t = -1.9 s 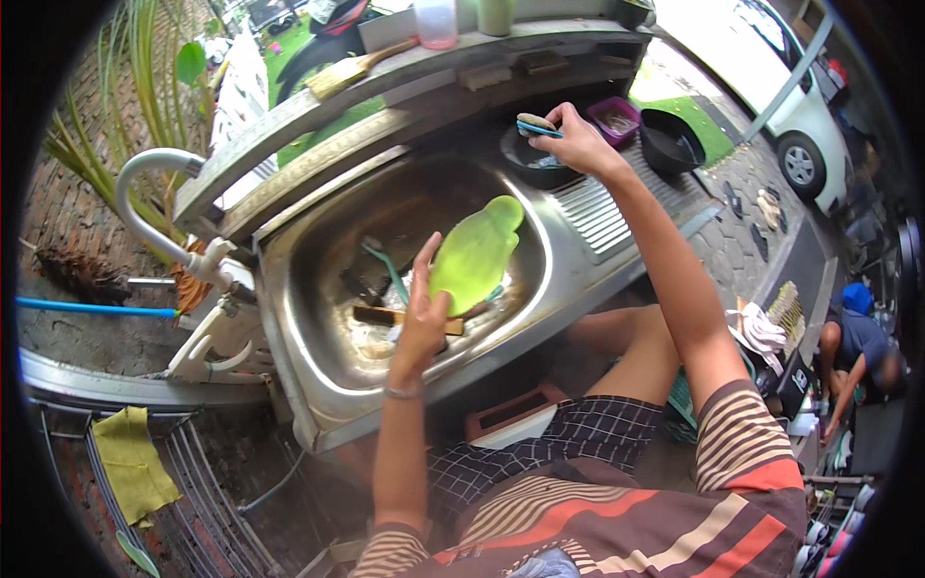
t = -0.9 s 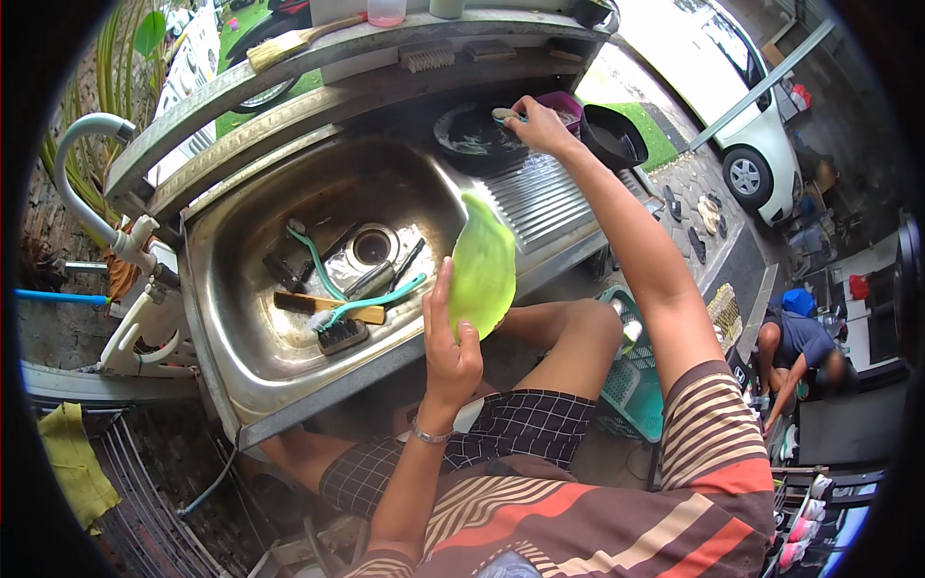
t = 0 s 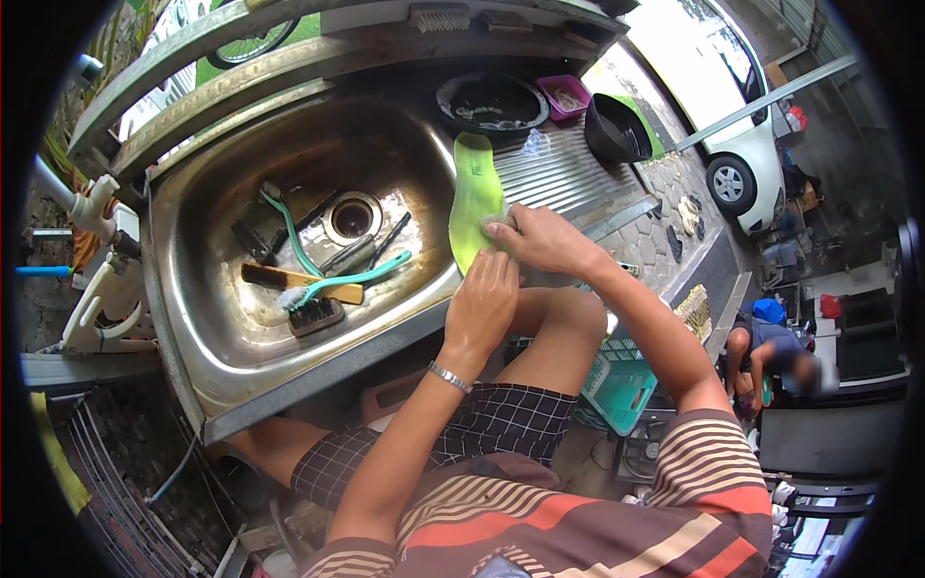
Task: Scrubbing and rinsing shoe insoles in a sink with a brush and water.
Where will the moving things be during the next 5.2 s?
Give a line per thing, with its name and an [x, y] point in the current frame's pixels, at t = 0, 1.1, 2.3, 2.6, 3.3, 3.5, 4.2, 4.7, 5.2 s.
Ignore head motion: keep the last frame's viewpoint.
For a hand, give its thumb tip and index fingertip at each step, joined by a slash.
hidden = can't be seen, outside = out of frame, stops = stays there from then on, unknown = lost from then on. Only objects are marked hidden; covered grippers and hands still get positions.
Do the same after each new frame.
teal-handled scrub brush: [500, 225] [499, 227] [486, 231] [489, 205] [482, 218] [504, 183] [500, 193] [526, 114] [516, 232]
right hand: [491, 225]/[517, 230] [491, 229]/[503, 229] [479, 234]/[489, 240] [482, 219]/[489, 214] [476, 230]/[482, 223] [499, 197]/[511, 195] [495, 198]/[514, 215] [515, 115]/[536, 111] [514, 242]/[534, 236]

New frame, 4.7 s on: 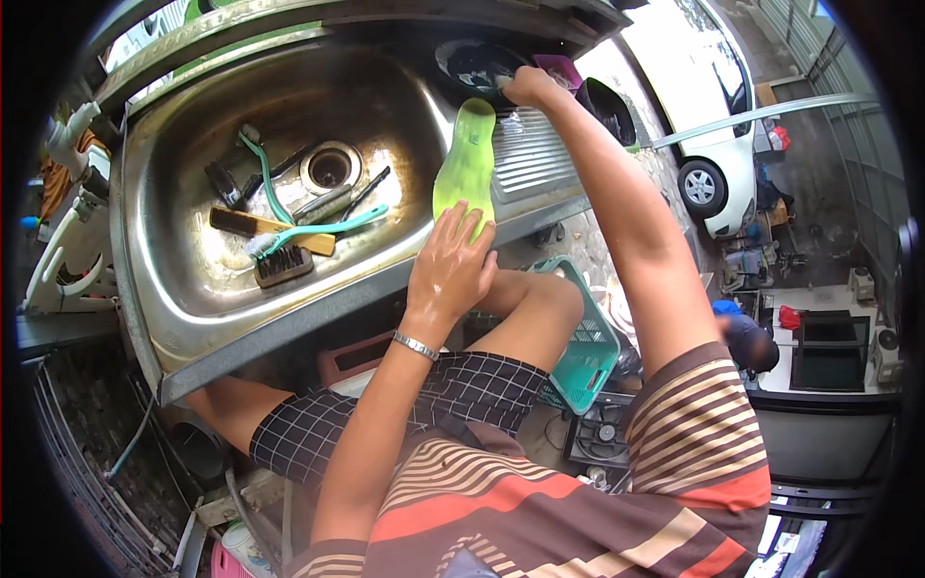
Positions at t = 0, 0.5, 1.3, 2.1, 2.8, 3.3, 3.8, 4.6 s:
teal-handled scrub brush: [507, 85] [488, 195] [494, 189] [510, 87] [503, 173] [503, 72] [475, 167] [494, 155]
left hand: [491, 253]/[490, 224] [485, 258]/[487, 220] [482, 260]/[483, 223] [481, 257]/[476, 203] [486, 252]/[486, 203] [476, 262]/[485, 231] [491, 258]/[496, 238] [495, 245]/[498, 227]
right hand: [497, 85]/[517, 83] [486, 204]/[506, 201] [482, 197]/[500, 197] [502, 92]/[523, 95] [494, 183]/[511, 188] [497, 71]/[518, 71] [467, 182]/[494, 176] [482, 153]/[504, 152]

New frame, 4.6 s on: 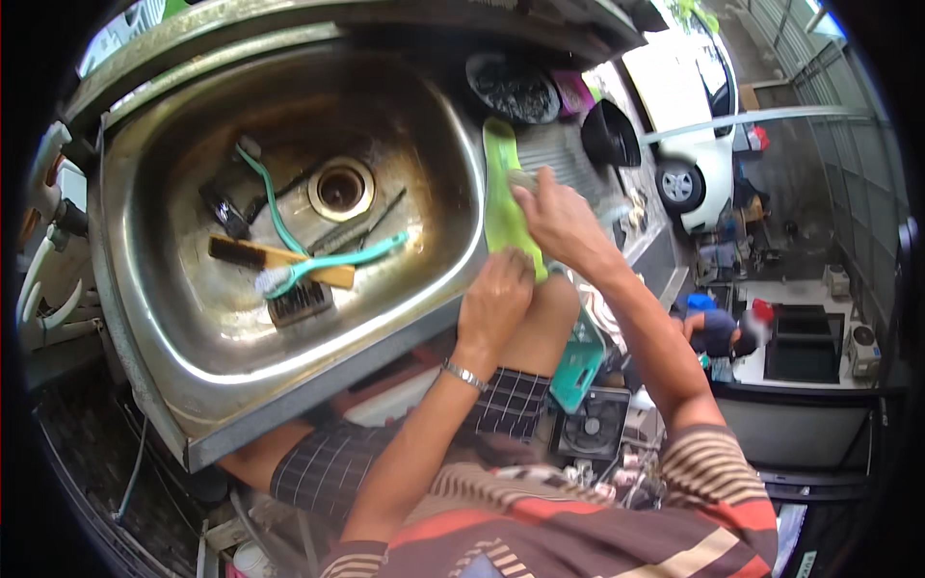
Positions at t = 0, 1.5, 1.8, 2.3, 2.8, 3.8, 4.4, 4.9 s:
teal-handled scrub brush: [522, 182] [508, 228] [510, 220] [514, 189] [515, 188] [509, 186] [506, 200] [512, 175]
left hand: [522, 276]/[525, 257] [525, 285]/[530, 261] [528, 285]/[531, 264] [533, 275]/[539, 251] [531, 278]/[539, 254] [526, 282]/[534, 252] [525, 275]/[528, 261] [533, 271]/[541, 246]
right hand: [511, 180]/[530, 178] [507, 229]/[527, 223] [512, 215]/[521, 218] [508, 206]/[520, 195] [506, 204]/[523, 205] [505, 199]/[515, 192] [503, 226]/[520, 219] [508, 187]/[516, 186]

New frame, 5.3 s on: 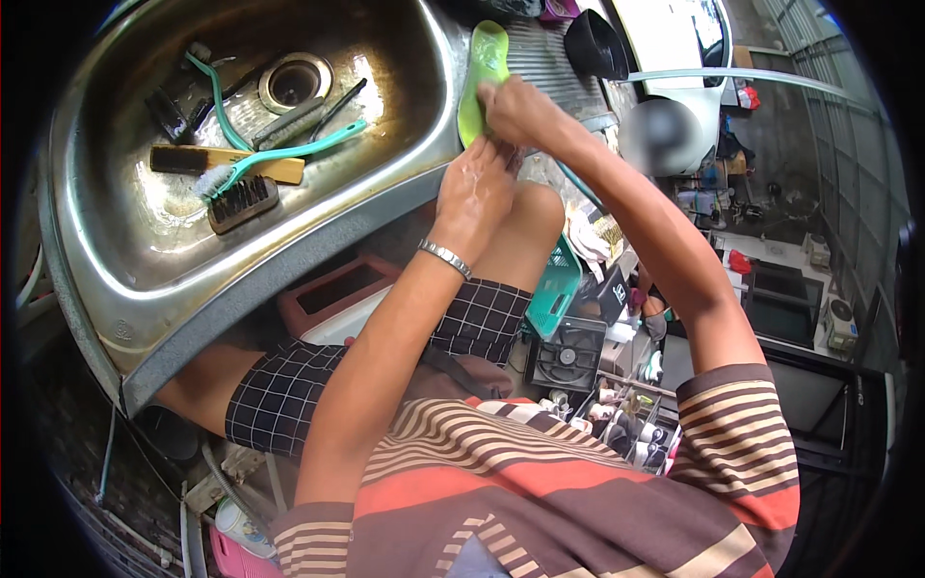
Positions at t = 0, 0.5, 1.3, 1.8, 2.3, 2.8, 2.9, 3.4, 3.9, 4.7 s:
lime green shoe insole: [480, 87] [484, 73] [489, 92] [483, 80] [495, 82] [486, 87] [500, 76] [489, 78] [507, 96] [507, 105]
teal-handled scrub brush: [487, 88] [495, 67] outside [475, 91] [485, 89] [474, 113] [489, 80] [475, 105] [488, 82] [496, 60]
left hand: [503, 176]/[510, 151] [513, 168]/[520, 144] [494, 185]/[514, 148] [472, 185]/[484, 161] [487, 179]/[490, 171] [484, 181]/[487, 170] [499, 174]/[498, 167] [492, 172]/[491, 169] [495, 168]/[494, 166] [501, 175]/[499, 170]
right hand: [483, 101]/[496, 104] [490, 79]/[500, 78] outside/[534, 4] [474, 105]/[488, 100] [475, 102]/[494, 104] [470, 115]/[485, 115] [479, 98]/[498, 90] [476, 100]/[483, 96] [474, 83]/[490, 84] [491, 76]/[499, 67]

